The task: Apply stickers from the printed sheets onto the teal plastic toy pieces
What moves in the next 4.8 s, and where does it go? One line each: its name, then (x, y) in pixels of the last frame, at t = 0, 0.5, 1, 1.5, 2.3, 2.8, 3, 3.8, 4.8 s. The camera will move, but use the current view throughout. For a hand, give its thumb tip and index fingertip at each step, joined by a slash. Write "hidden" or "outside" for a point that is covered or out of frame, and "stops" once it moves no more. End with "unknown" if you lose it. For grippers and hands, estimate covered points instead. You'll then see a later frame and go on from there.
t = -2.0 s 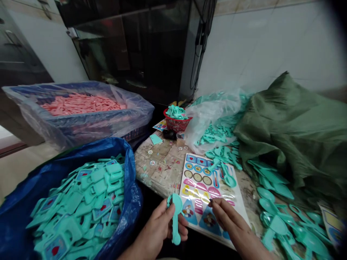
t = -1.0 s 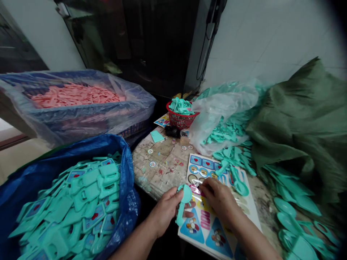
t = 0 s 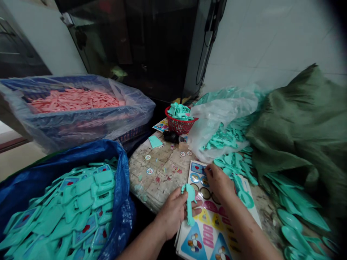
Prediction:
teal plastic toy piece with round head: (190, 201) (185, 206) (186, 205) (187, 205) (187, 205) (189, 222) (191, 232) (190, 244) (175, 221)
colorful printed sticker sheet: (217, 212) (218, 215) (217, 215) (218, 215) (219, 217) (220, 221) stops
pink semicircle sticker: hidden hidden hidden hidden hidden (202, 219) (196, 222) (191, 230) (179, 210)
left hand: (191, 191)/(193, 190) (187, 198)/(190, 195) (188, 197)/(191, 194) (187, 196)/(190, 194) (191, 197)/(191, 196) (188, 207)/(196, 204) (187, 221)/(194, 208) (189, 235)/(196, 216) (180, 213)/(179, 203)
right hand: (208, 169)/(205, 171) (209, 199)/(208, 202) (204, 196)/(202, 200) (204, 195)/(204, 201) (199, 200)/(207, 205) (208, 214)/(213, 223) (200, 219)/(206, 228) (198, 228)/(206, 235) (225, 212)/(229, 221)

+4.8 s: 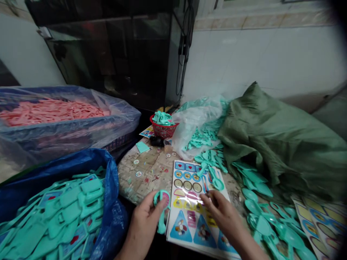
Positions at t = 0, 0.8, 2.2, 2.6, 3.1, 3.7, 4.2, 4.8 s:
teal plastic toy piece with round head: (162, 207) (151, 179) stops
teal plastic toy piece with round head: (216, 181) (193, 214) (181, 208) (183, 209) (183, 212) (182, 211) (161, 195) (160, 177)
pink semicircle sticker: (165, 197) (151, 172) stops
pink semicircle sticker: (192, 195) (192, 195) (197, 187) (185, 202) (181, 202) (180, 201) (162, 188) (157, 173)
left hand: (166, 199)/(166, 194) (197, 222)/(200, 207) (181, 197)/(179, 200) (179, 200)/(183, 193) (178, 205)/(180, 195) (177, 206)/(180, 199) (161, 184)/(163, 185) (160, 183)/(160, 176)
right hand: (202, 195)/(206, 202) (198, 209)/(210, 222) (200, 186)/(206, 194) (190, 198)/(194, 206) (186, 200)/(191, 206) (182, 204)/(191, 209) (201, 189)/(208, 198) (207, 171)/(209, 177)

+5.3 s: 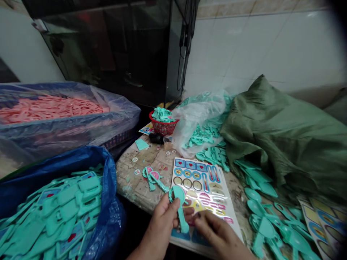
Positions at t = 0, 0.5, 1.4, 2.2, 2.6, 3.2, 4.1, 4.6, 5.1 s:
teal plastic toy piece with round head: (180, 204) (185, 209) (186, 211) (186, 212) (182, 210) (171, 228) (170, 235) (176, 242) (177, 240)
pink semicircle sticker: (204, 196) (204, 196) (204, 196) (204, 200) (199, 203) (188, 212) (195, 220) (185, 222) (183, 222)
left hand: (181, 199)/(184, 195) (187, 199)/(188, 200) (189, 201)/(188, 201) (189, 202)/(189, 202) (181, 197)/(185, 196) (173, 210)/(181, 201) (171, 214)/(180, 209) (180, 224)/(186, 212) (181, 224)/(187, 214)
right hand: (197, 217)/(193, 225) (211, 193)/(213, 197) (211, 191)/(214, 195) (207, 202)/(219, 207) (203, 201)/(209, 210) (193, 208)/(197, 215) (197, 222)/(202, 235) (188, 220)/(201, 235) (188, 216)/(201, 233)

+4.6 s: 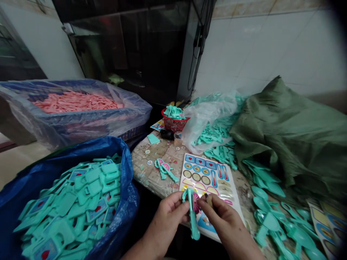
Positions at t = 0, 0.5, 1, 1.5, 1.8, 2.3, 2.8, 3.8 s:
teal plastic toy piece with round head: (192, 209) (192, 210) (192, 210) (191, 210) (190, 210) (190, 210) (190, 211) (189, 216)
pink semicircle sticker: (196, 202) (195, 202) (194, 201) (193, 202) (194, 203) (192, 203) (192, 204) (191, 208)
left hand: (192, 202)/(197, 194) (193, 203)/(198, 196) (193, 204)/(197, 194) (192, 204)/(196, 195) (190, 203)/(195, 195) (189, 204)/(194, 195) (190, 206)/(194, 200) (190, 208)/(195, 201)
right hand: (199, 200)/(210, 214) (198, 198)/(209, 213) (196, 198)/(206, 213) (196, 198)/(207, 214) (197, 199)/(208, 213) (195, 199)/(203, 214) (195, 200)/(199, 211) (194, 202)/(204, 217)

